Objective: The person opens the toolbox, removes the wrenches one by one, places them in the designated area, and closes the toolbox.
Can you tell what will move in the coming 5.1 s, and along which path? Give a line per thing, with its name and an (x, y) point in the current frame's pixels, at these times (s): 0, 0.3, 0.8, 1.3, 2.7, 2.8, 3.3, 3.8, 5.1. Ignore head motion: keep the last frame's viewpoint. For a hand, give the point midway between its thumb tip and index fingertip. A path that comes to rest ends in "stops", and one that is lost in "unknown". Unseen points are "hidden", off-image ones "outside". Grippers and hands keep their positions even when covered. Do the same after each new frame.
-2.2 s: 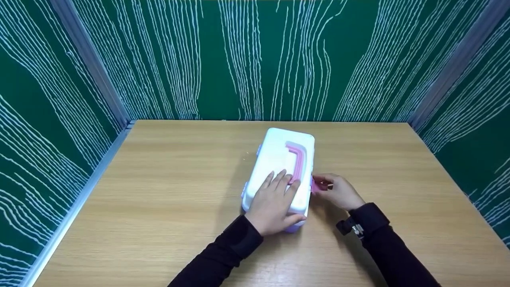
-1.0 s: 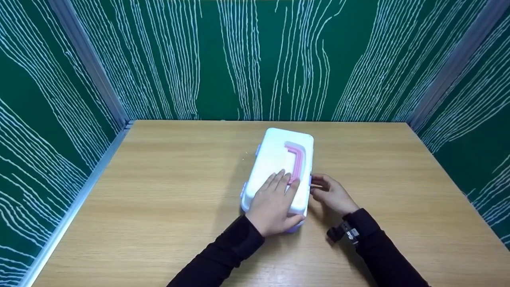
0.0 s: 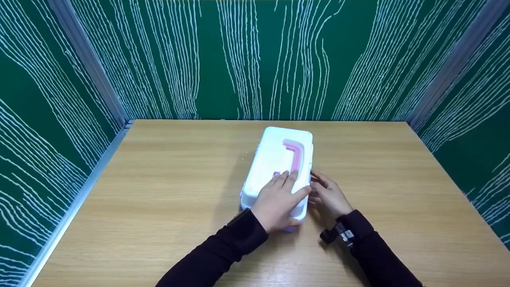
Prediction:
purple plastic toolbox with white lid: (277, 178) (276, 176) (272, 173) (273, 172) (256, 175) (255, 176) (250, 177) (249, 178) (248, 181)
left hand: (315, 203) (311, 191) (298, 176) (283, 165) (212, 157) (208, 159) (201, 169) (203, 181) (189, 163)

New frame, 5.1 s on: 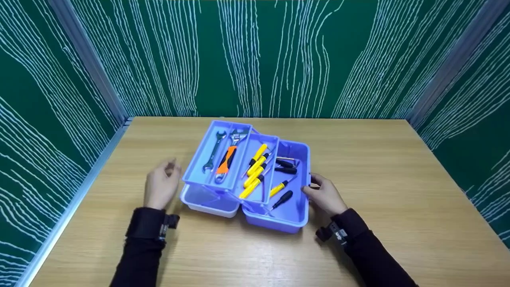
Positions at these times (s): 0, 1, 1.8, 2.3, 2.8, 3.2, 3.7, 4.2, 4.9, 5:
silver open-end wrench: (214, 151) (214, 150) (213, 149) (207, 147) (201, 136) (233, 147) (274, 171) (288, 176) (345, 163) (349, 165)
left hand: (189, 160) (222, 153) (224, 155) (221, 146) (210, 139) (239, 152) (278, 182) (286, 186) (204, 152) (201, 154)
right hand: (314, 179) (314, 179) (313, 179) (313, 179) (324, 166) (309, 161) (284, 176) (297, 173) (353, 160) (356, 161)

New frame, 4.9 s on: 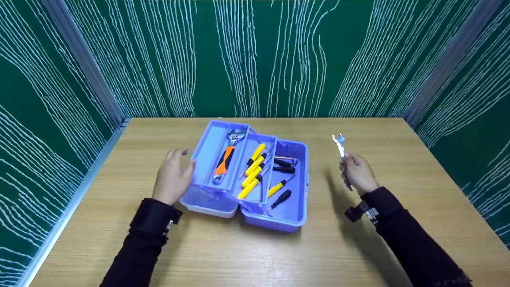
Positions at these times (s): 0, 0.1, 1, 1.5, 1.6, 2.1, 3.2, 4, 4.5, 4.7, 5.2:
silver open-end wrench: (343, 161) (348, 163) (349, 179) (346, 183) (345, 184) stops
left hand: (202, 152) (199, 155) (203, 163) (203, 163) (203, 164) (203, 163) (203, 165) (239, 140) (242, 156) stops
right hand: (351, 158) (354, 159) (354, 176) (354, 180) (353, 184) (354, 188) (311, 172) (311, 174) stops

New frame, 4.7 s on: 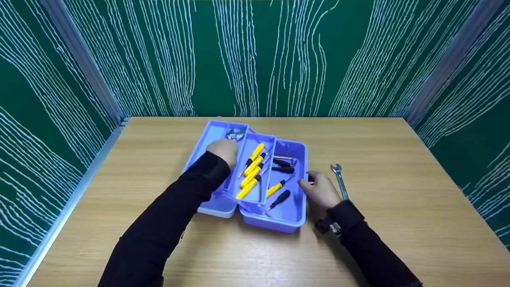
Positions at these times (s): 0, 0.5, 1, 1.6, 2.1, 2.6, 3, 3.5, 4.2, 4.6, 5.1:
orange-handled adjustable wrench: (226, 155) (225, 155) (219, 150) (220, 146) (260, 157) (285, 172) (295, 172) (340, 166) (378, 177) (375, 181) (374, 184)
left hand: (242, 155) (242, 157) (240, 151) (240, 146) (272, 150) (296, 170) (302, 173) (242, 155) (200, 157) stops
right hand: (310, 177) (310, 178) (310, 176) (314, 168) (300, 156) (296, 165) (304, 163) (347, 156) (384, 168) (382, 170) (380, 176)

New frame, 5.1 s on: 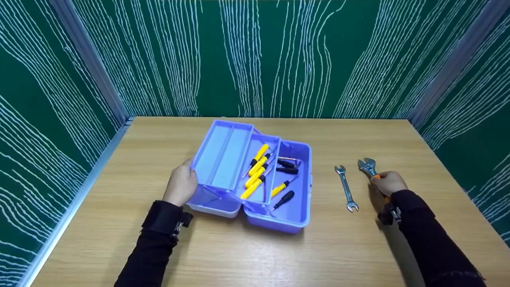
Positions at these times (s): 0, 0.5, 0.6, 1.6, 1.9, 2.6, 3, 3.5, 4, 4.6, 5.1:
left hand: (204, 161) (204, 161) (204, 161) (203, 162) (204, 162) (194, 164) (206, 182) (207, 184) (205, 181) (207, 164) (215, 150)
right hand: (384, 178) (384, 186) (384, 187) (347, 163) (323, 172) (316, 176) stops

